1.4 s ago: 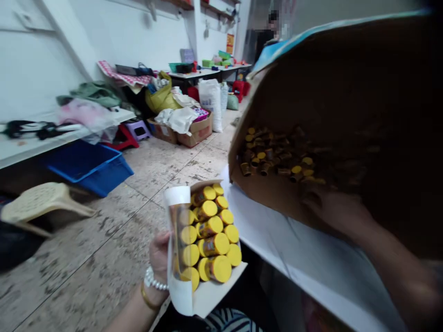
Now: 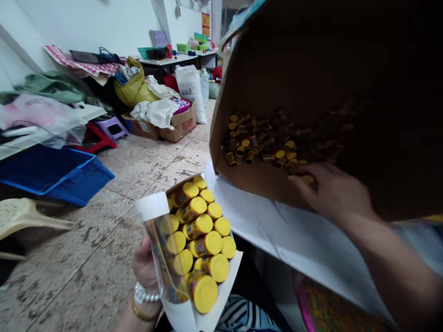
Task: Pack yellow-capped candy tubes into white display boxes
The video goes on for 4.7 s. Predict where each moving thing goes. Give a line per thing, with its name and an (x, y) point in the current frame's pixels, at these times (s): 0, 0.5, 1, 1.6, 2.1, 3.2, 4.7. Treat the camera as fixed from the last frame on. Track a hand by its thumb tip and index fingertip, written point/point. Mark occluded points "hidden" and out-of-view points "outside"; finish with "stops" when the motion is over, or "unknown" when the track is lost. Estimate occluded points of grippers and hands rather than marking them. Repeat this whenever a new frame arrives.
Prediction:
white display box of candy tubes: (190, 251) (189, 247) (190, 243) (184, 232) (204, 217) (227, 213) (209, 244)
yellow-capped candy tube: (305, 181) (279, 193) (243, 209) hidden hidden hidden hidden
yellow-capped candy tube: hidden hidden hidden (242, 158) (250, 151) hidden hidden
left hand: (154, 239)/(162, 226) (150, 237)/(168, 225) (152, 237)/(167, 226) (146, 229)/(151, 217) (163, 214)/(176, 220) (187, 205)/(204, 195) (164, 231)/(184, 216)
right hand: (296, 180)/(300, 180) (278, 199)/(275, 186) (240, 221)/(236, 198) (243, 160)/(243, 157) (249, 157)/(245, 148) unknown

